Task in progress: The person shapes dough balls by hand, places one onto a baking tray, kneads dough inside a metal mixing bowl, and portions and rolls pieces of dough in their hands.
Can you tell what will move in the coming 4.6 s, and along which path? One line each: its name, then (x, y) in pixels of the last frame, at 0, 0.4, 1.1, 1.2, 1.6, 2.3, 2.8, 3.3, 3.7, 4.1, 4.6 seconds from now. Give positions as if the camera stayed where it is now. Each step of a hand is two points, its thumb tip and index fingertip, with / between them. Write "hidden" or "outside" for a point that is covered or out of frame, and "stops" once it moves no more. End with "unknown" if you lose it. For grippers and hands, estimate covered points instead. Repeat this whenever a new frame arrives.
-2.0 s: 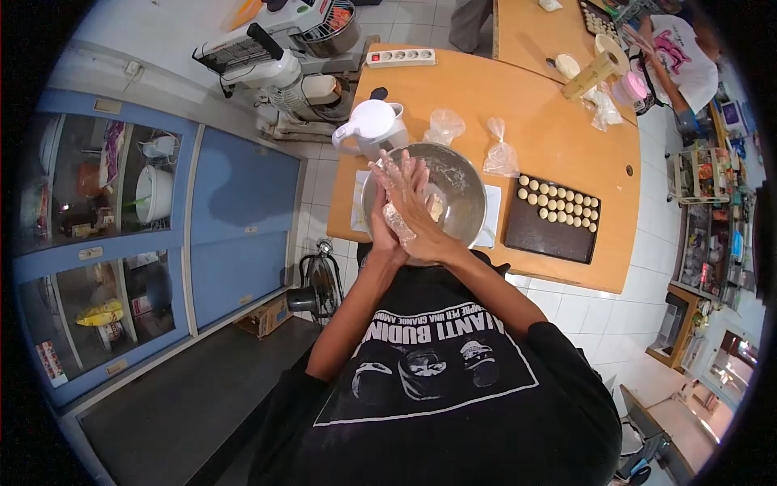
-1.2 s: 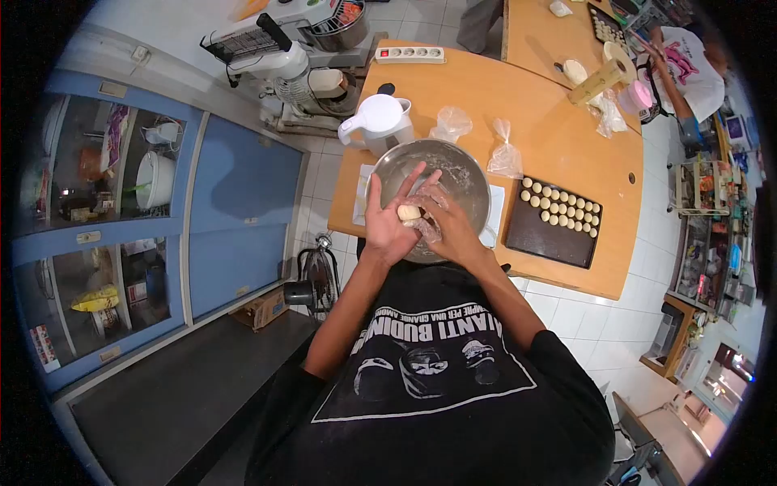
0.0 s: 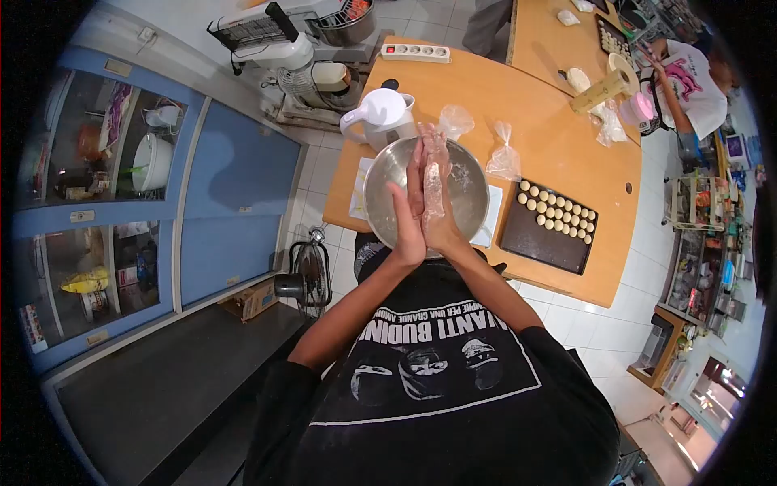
small pale dough ball: hidden hidden hidden hidden (414, 202) (414, 199) (414, 200) (414, 200) (414, 200) (414, 200) (394, 195)
left hand: (381, 177)/(420, 146) (408, 187)/(419, 117) (382, 188)/(402, 103) (371, 164)/(398, 108) (359, 175)/(379, 97) (403, 185)/(404, 113) (414, 180)/(402, 112) (377, 171)/(379, 102) (357, 169)/(396, 121) (371, 152)/(422, 129) (349, 148)/(410, 122)
right hand: (430, 168)/(426, 129) (443, 161)/(429, 123) (426, 180)/(430, 118) (412, 188)/(420, 125) (434, 173)/(415, 122) (469, 150)/(413, 124) (463, 156)/(411, 127) (449, 167)/(408, 136) (411, 177)/(412, 133) (416, 187)/(411, 148) (415, 195)/(440, 139)

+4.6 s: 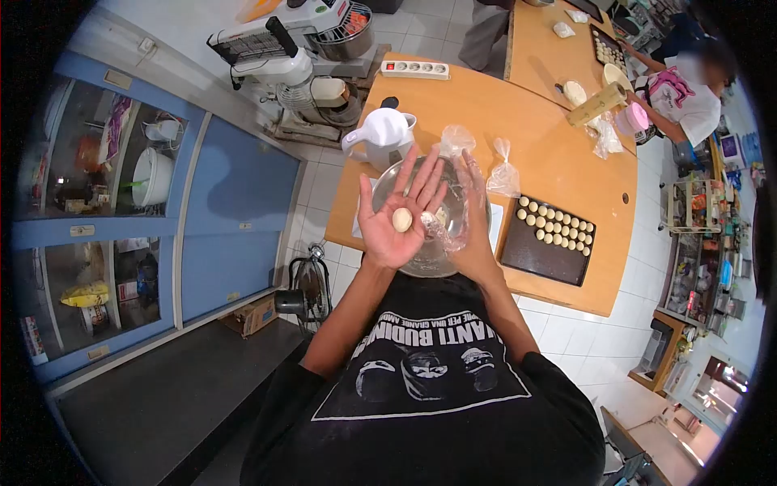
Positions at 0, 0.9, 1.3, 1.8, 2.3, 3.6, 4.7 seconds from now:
small pale dough ball: (402, 220) (400, 226) (403, 219) (407, 228) (405, 222) (401, 218) (417, 204)
left hand: (357, 173)/(417, 147) (352, 175)/(422, 148) (349, 176)/(414, 145) (359, 178)/(427, 154) (353, 177)/(422, 150) (348, 176)/(415, 147) (409, 207)/(409, 196)
right hand: (422, 220)/(447, 165) (394, 218)/(452, 163) (391, 226)/(449, 163) (402, 221)/(458, 157) (399, 234)/(445, 158) (402, 222)/(438, 161) (431, 213)/(432, 191)

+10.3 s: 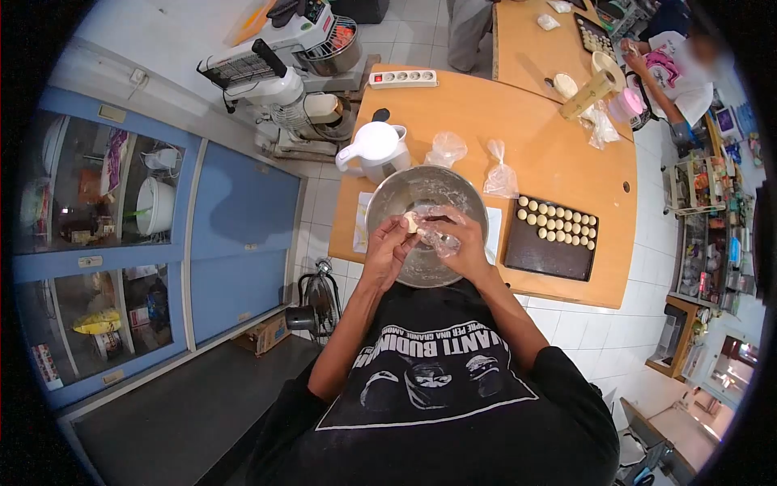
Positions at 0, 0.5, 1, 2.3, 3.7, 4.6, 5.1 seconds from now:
small pale dough ball: (410, 222) (408, 222) (391, 237) (392, 242) (393, 241) (410, 222) (406, 221)
left hand: (402, 223)/(407, 217) (381, 212)/(404, 211) (355, 199)/(407, 181) (345, 202)/(401, 169) (343, 202)/(402, 170) (397, 221)/(404, 209) (396, 232)/(396, 219)
right hand: (428, 240)/(421, 222) (418, 237)/(417, 214) (402, 254)/(397, 234) (395, 246)/(444, 182) (396, 232)/(430, 180) (422, 234)/(419, 222) (414, 231)/(415, 211)

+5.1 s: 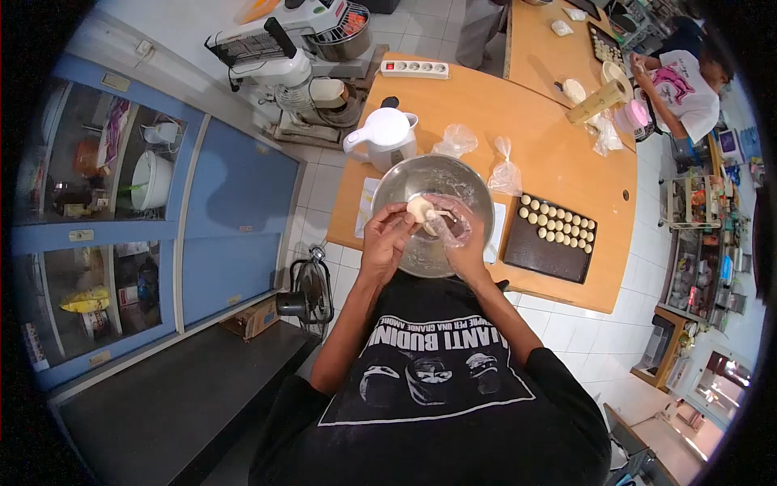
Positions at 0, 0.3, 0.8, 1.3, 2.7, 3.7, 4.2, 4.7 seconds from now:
small pale dough ball: (419, 208) (424, 206) (422, 211) (420, 211) (423, 230) stops
left hand: (407, 218)/(408, 205) (409, 215)/(410, 203) (407, 217)/(408, 202) (408, 213)/(409, 199) (416, 234)/(422, 215) (418, 234)/(424, 214) (418, 229)/(424, 210) (415, 227)/(424, 217)
right hand: (427, 218)/(429, 198) (426, 221)/(430, 196) (431, 229)/(428, 201) (434, 227)/(431, 207) (446, 238)/(433, 208) (446, 238)/(428, 213) (442, 238)/(428, 215) (446, 237)/(434, 217)

